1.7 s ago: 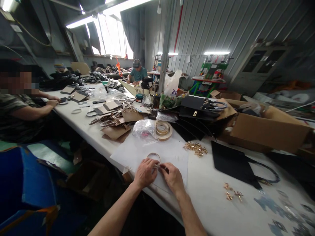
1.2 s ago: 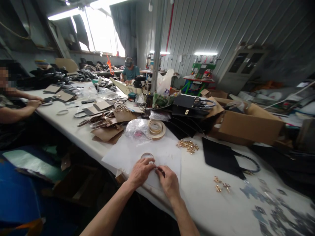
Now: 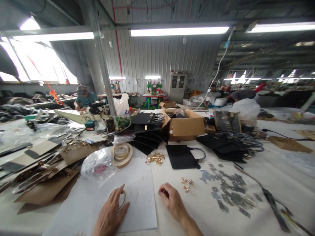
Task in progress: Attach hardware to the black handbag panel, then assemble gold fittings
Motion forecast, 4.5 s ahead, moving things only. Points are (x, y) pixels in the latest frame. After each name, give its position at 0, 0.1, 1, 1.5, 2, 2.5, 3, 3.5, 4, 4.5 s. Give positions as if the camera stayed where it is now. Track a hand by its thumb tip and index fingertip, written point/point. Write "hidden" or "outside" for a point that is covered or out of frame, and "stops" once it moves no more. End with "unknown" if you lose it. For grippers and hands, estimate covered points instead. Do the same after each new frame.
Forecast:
pile of gold fittings: (155, 158) (155, 158) (153, 157) (155, 167) (157, 175) (158, 178) (156, 173) stops
small gold fitting: hidden hidden hidden hidden hidden hidden (150, 174) (155, 182) (155, 186) (155, 185)
left hand: (126, 202)/(125, 186) (129, 194)/(128, 180) (166, 159)/(164, 157) (163, 170)/(161, 166) (157, 161)/(154, 156) (169, 172)/(167, 165) (152, 175)/(154, 171) (158, 186)/(156, 181) (154, 188)/(153, 180) (152, 186)/(153, 181)
right hand: (159, 191)/(159, 195) (163, 188)/(162, 192) (158, 191)/(159, 195) (157, 194)/(158, 195) (157, 194)/(158, 196) (158, 192)/(158, 195) (162, 188)/(163, 188) (168, 184)/(169, 183) (166, 184)/(167, 182) (159, 185)/(158, 183)

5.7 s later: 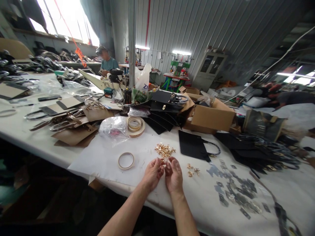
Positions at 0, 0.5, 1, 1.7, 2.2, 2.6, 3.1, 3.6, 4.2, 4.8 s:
small gold fitting: (164, 162) (162, 162) (162, 162) (166, 161) (166, 163) (174, 163) (199, 167) (194, 165) stops
right hand: (173, 161)/(171, 158) (167, 164)/(167, 158) (165, 164)/(163, 160) (169, 162)/(166, 160) (169, 164)/(167, 166) (180, 165)/(176, 165) (203, 169)/(202, 168) (195, 171)/(197, 162) (132, 168)/(131, 160) (137, 169)/(134, 167)

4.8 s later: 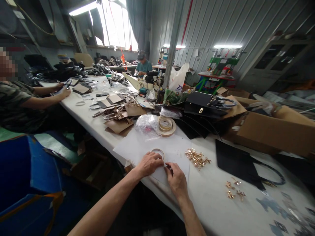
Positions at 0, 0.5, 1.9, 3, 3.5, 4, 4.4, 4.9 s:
small gold fitting: hidden hidden hidden (198, 162) (198, 164) (201, 171) stops
left hand: (163, 165)/(163, 165) (164, 165)/(164, 164) (165, 164)/(170, 154) (199, 166)/(201, 165) (198, 168)/(201, 165) (201, 175)/(205, 170) stops
right hand: (168, 168)/(165, 164) (165, 167)/(165, 163) (210, 179)/(208, 179) (213, 180)/(211, 180) (215, 179)/(212, 179) (208, 179)/(206, 178) (205, 179)/(203, 179) (204, 178)/(202, 177)

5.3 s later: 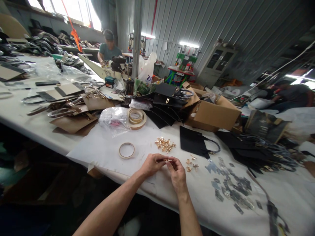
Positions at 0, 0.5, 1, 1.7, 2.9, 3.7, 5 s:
small gold fitting: (167, 160) (165, 153) (167, 157) (168, 159) (170, 159) (169, 159) (190, 159)
left hand: (166, 162)/(170, 158) (165, 156)/(165, 151) (166, 157)/(165, 155) (166, 159)/(167, 158) (168, 159)/(169, 159) (169, 160)/(169, 162) (165, 173)/(168, 169)
right hand: (168, 162)/(168, 159) (170, 162)/(170, 162) (170, 161)/(168, 159) (170, 161)/(168, 159) (172, 161)/(171, 156) (173, 161)/(170, 159) (197, 162)/(200, 155)

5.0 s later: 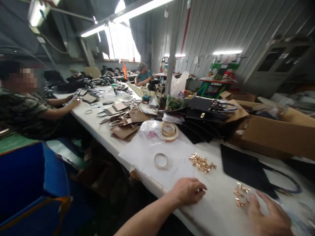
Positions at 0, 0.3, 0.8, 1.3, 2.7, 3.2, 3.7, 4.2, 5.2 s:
thin tape roll: (161, 161) (161, 161) (161, 161) (162, 160) (165, 158) (165, 158) (163, 154) stops
left hand: (205, 195)/(208, 191) (174, 177)/(181, 173) (162, 172)/(169, 165) (168, 169)/(170, 168) (169, 165)/(171, 168) (170, 165)/(171, 167) (169, 161)/(172, 152) (205, 172)/(208, 164) (210, 180)/(211, 177)
right hand: (253, 195)/(257, 187) (226, 194)/(226, 185) (168, 170)/(169, 162) (171, 171)/(171, 166) (173, 168)/(172, 168) (176, 170)/(175, 170) (235, 190)/(230, 191) (226, 187)/(222, 189) (224, 186)/(220, 186)

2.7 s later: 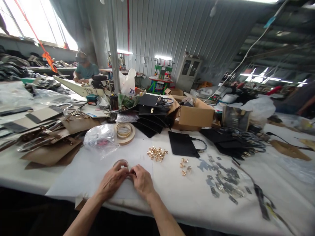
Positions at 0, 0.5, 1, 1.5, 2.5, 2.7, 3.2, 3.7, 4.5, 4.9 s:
small gold fitting: hidden hidden hidden hidden (163, 167) (164, 168) (165, 169) (164, 169) (164, 175) (164, 174)
left hand: (127, 173)/(129, 174) (127, 173)/(130, 173) (126, 168)/(128, 157) (159, 163)/(160, 155) (163, 170)/(164, 166) (163, 170)/(164, 166) (164, 171)/(164, 168) (163, 169)/(163, 167) (163, 170)/(163, 174) (164, 171)/(163, 174)
right hand: (131, 174)/(130, 174) (134, 175)/(132, 176) (179, 169)/(177, 171) (173, 170)/(172, 172) (172, 169)/(170, 170) (171, 170)/(169, 172) (169, 171)/(168, 173) (172, 170)/(170, 167) (167, 174)/(165, 170) (167, 174)/(164, 173)

